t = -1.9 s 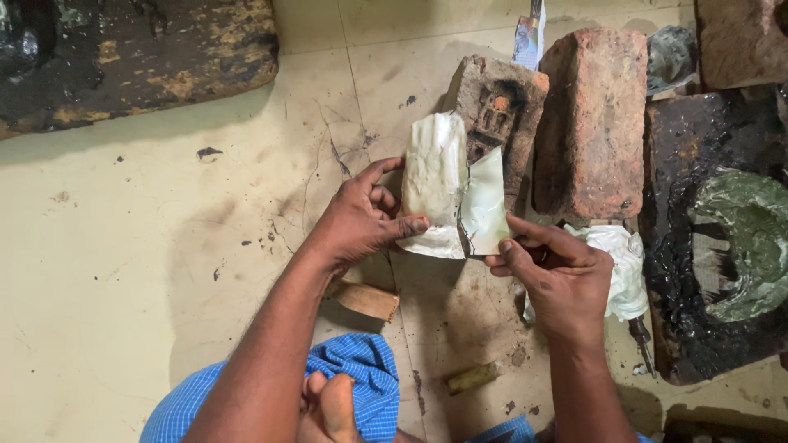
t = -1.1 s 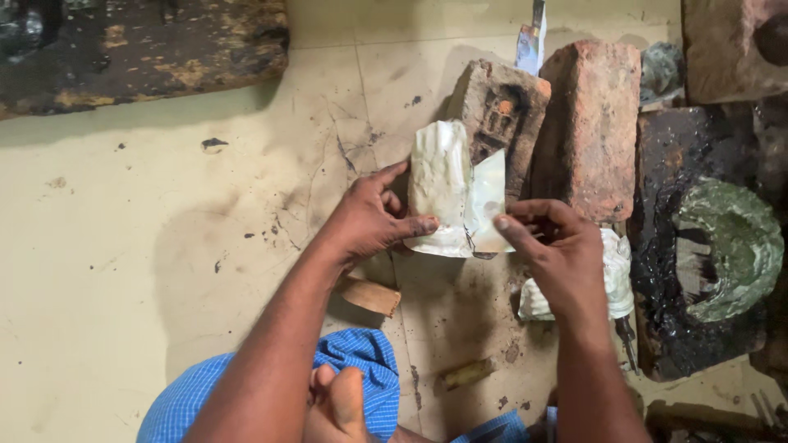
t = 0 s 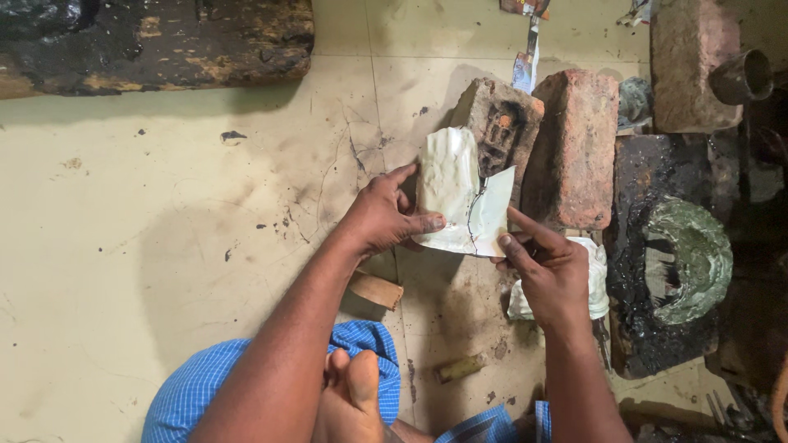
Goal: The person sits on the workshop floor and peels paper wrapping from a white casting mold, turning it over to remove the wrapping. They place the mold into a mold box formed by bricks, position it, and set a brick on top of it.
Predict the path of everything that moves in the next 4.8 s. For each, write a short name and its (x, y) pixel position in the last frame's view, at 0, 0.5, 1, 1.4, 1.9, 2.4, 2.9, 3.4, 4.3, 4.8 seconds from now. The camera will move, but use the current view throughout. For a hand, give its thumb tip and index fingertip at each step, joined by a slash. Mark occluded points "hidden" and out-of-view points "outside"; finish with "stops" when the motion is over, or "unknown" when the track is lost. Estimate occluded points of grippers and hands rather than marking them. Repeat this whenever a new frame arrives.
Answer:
small flat pointed silvery-white sheet: (491, 214) (511, 203) (491, 218) (489, 219) (487, 217) (487, 218) (491, 223) (488, 225) (484, 231) (485, 234)
left hand: (440, 223)/(418, 164) (436, 220)/(418, 186) (439, 225)/(426, 195) (439, 224)/(421, 195) (437, 228)/(413, 180) (437, 229)/(415, 177) (436, 230)/(418, 183) (436, 232)/(417, 184) (433, 239)/(414, 184) (431, 245)/(412, 187)
right hand: (502, 239)/(507, 211) (517, 231)/(527, 205) (504, 241)/(509, 213) (505, 245)/(511, 218) (502, 240)/(507, 215) (501, 242)/(508, 218) (503, 247)/(510, 224) (500, 249)/(508, 225) (498, 252)/(501, 236) (499, 254)/(500, 240)

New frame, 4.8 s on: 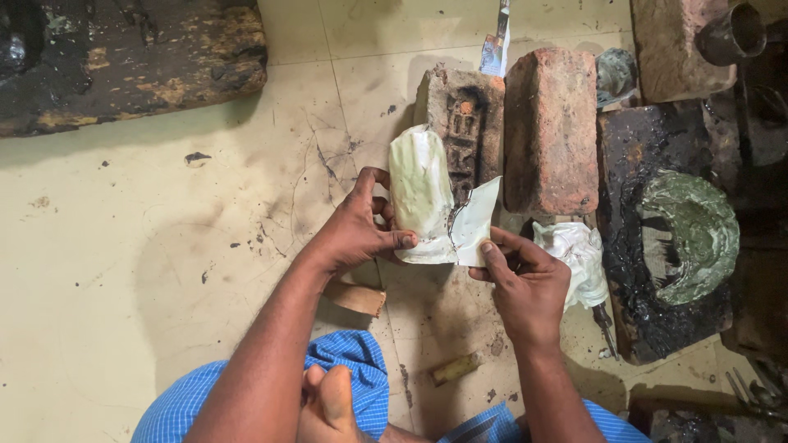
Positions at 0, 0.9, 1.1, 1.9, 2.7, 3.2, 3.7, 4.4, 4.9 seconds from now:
large embossed silvery-white mold piece: (421, 194) (423, 194) (423, 195) (412, 202) (411, 201) (412, 196) (424, 274) outside outside
small flat pointed silvery-white sheet: (473, 224) (470, 221) (470, 220) (457, 215) (457, 217) (461, 217) (519, 321) outside outside
left hand: (417, 241)/(394, 183) (419, 235)/(398, 180) (420, 232)/(403, 177) (411, 235)/(404, 201) (411, 236)/(382, 173) (410, 237)/(387, 176) (406, 339)/(399, 249) outside/(424, 429) outside/(419, 429)
right hand: (488, 244)/(489, 229) (488, 246)/(490, 229) (487, 243)/(488, 223) (478, 239)/(475, 221) (478, 244)/(476, 227) (479, 242)/(486, 215) (532, 310)/(522, 287) outside outside

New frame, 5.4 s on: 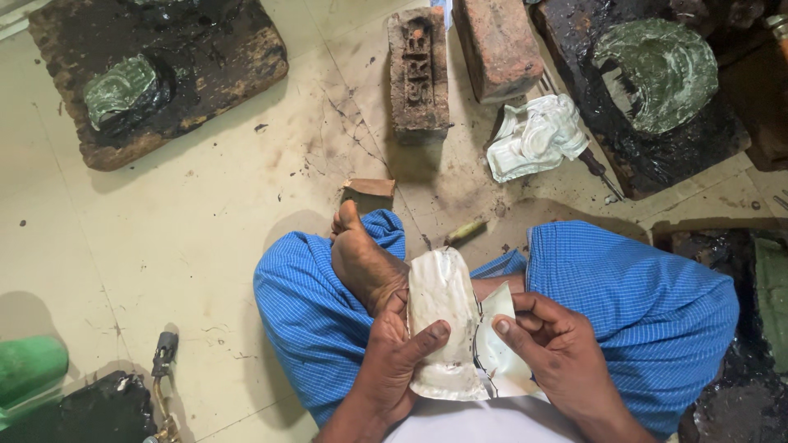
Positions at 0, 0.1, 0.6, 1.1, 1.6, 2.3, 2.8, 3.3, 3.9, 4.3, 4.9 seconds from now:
large embossed silvery-white mold piece: (443, 324) (443, 324) (444, 329) (445, 331) (441, 328) (441, 326) (442, 325) (438, 322) (434, 323) (433, 322) (428, 320)
left hand: (445, 327)/(435, 282) (446, 329)/(435, 284) (443, 332)/(434, 290) (444, 332)/(435, 291) (444, 332)/(427, 294) (440, 332)/(426, 289) (442, 331)/(428, 290) (438, 330)/(422, 286) (432, 329)/(418, 284) (433, 331)/(415, 287) (431, 330)/(415, 291)
right hand: (501, 329)/(490, 312) (500, 328)/(491, 312) (500, 334)/(487, 317) (497, 335)/(483, 319) (496, 334)/(483, 320) (495, 335)/(482, 318) (498, 333)/(485, 323) (502, 328)/(488, 320) (503, 336)/(494, 327) (500, 337)/(491, 326) (505, 330)/(496, 322)

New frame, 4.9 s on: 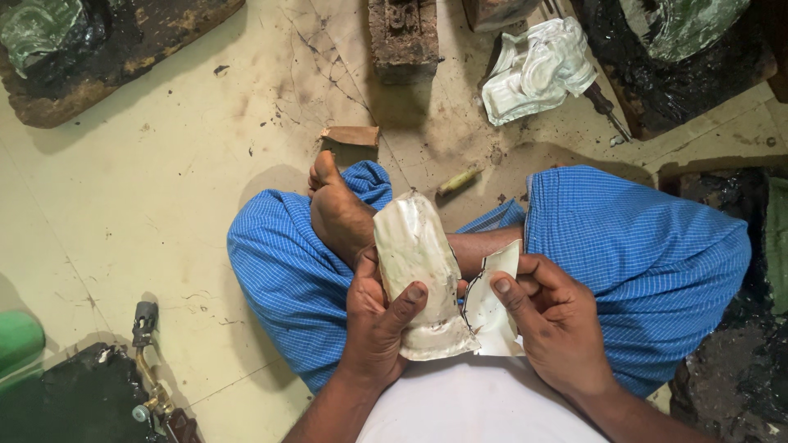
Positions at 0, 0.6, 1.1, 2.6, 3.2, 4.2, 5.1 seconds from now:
large embossed silvery-white mold piece: (419, 277) (415, 278) (419, 278) (418, 286) (414, 289) (412, 293) (406, 305)
small flat pointed silvery-white sheet: (492, 304) (496, 305) (490, 308) (480, 316) (476, 318) (473, 321) (470, 330)
left hand: (422, 287)/(404, 246) (424, 294)/(399, 247) (430, 298)/(399, 247) (421, 295)/(401, 249) (421, 298)/(400, 251) (416, 301)/(395, 257) (416, 317)/(390, 278)
right hand: (502, 283)/(492, 274) (502, 284)/(493, 276) (491, 288)/(484, 277) (480, 298)/(468, 286) (472, 299)/(462, 290) (473, 304)/(465, 299) (467, 314)/(457, 311)

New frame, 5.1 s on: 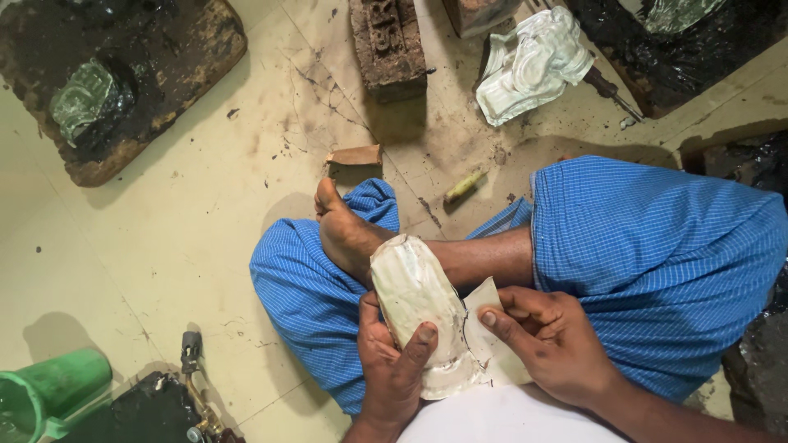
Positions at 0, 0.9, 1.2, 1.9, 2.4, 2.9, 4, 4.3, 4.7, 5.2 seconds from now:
large embossed silvery-white mold piece: (421, 315) (422, 302) (426, 296) (412, 288) (411, 278) (402, 234) (379, 70) (382, 67) stops
small flat pointed silvery-white sheet: (490, 335) (486, 321) (493, 317) (475, 298) (474, 289) (467, 248) (416, 61) (417, 57) stops
left hand: (430, 327)/(404, 289) (431, 308)/(405, 267) (435, 306)/(406, 263) (421, 296)/(396, 257) (420, 286)/(394, 249) (410, 236)/(386, 204) (376, 57)/(371, 60) (380, 53)/(373, 57) (382, 51)/(369, 53) (381, 48)/(373, 50)
right hand: (484, 318)/(475, 316) (477, 304)/(465, 297) (482, 300)/(468, 286) (480, 304)/(462, 286) (487, 299)/(471, 264) (481, 257)/(474, 226) (414, 63)/(411, 30) (418, 55)/(419, 20) (421, 55)/(427, 19) (417, 49)/(435, 16)

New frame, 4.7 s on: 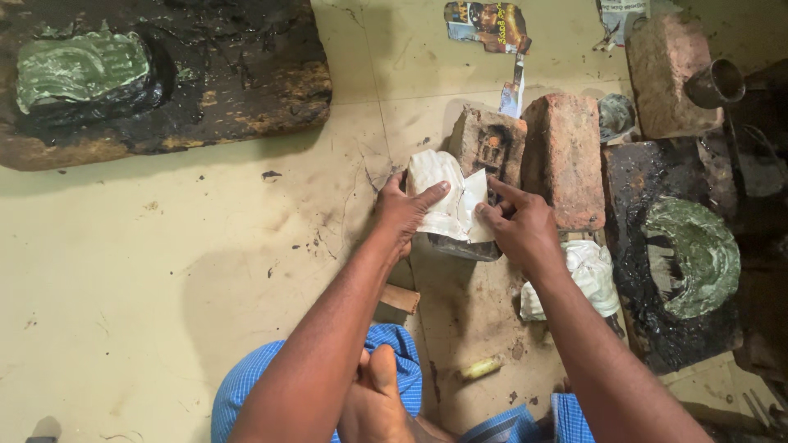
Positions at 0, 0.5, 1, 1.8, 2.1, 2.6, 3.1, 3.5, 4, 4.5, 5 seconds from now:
left hand: (447, 186)/(422, 170) (446, 182)/(427, 169) (440, 177)/(429, 169) (441, 176)/(417, 168) (439, 175)/(411, 168) (442, 182)/(425, 169) (446, 180)/(427, 169) (446, 180)/(425, 169) (447, 183)/(426, 176) (448, 186)/(421, 191) (448, 185)/(422, 192)
right hand: (480, 210)/(494, 181) (483, 207)/(504, 185) (492, 203)/(501, 180) (488, 204)/(498, 179) (487, 203)/(499, 180) (515, 201)/(523, 182) (518, 267)/(531, 248) (498, 228)/(513, 208) (503, 227)/(513, 209) (505, 225)/(514, 209) (587, 268)/(596, 257)

